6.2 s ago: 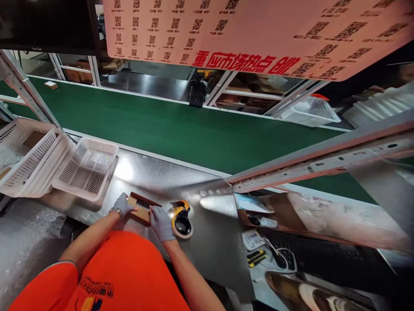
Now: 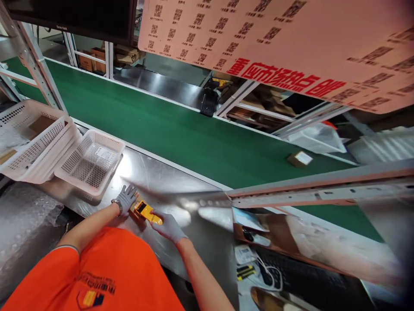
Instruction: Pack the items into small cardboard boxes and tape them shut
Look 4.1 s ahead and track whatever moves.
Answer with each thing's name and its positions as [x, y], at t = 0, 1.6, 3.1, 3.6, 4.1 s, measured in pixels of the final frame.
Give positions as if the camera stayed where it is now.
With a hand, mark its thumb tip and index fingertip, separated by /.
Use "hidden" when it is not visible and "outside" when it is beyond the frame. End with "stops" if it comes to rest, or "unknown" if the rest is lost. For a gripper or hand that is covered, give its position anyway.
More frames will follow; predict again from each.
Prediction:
small brown cardboard box: [137, 213] [148, 201] [141, 199] [137, 192] [137, 192]
yellow tape dispenser with tape roll: [146, 213] [185, 211] stops
white shipping label: hidden hidden hidden [145, 197] [155, 217]
left hand: [129, 214]/[141, 195] [136, 196]/[140, 180] unknown

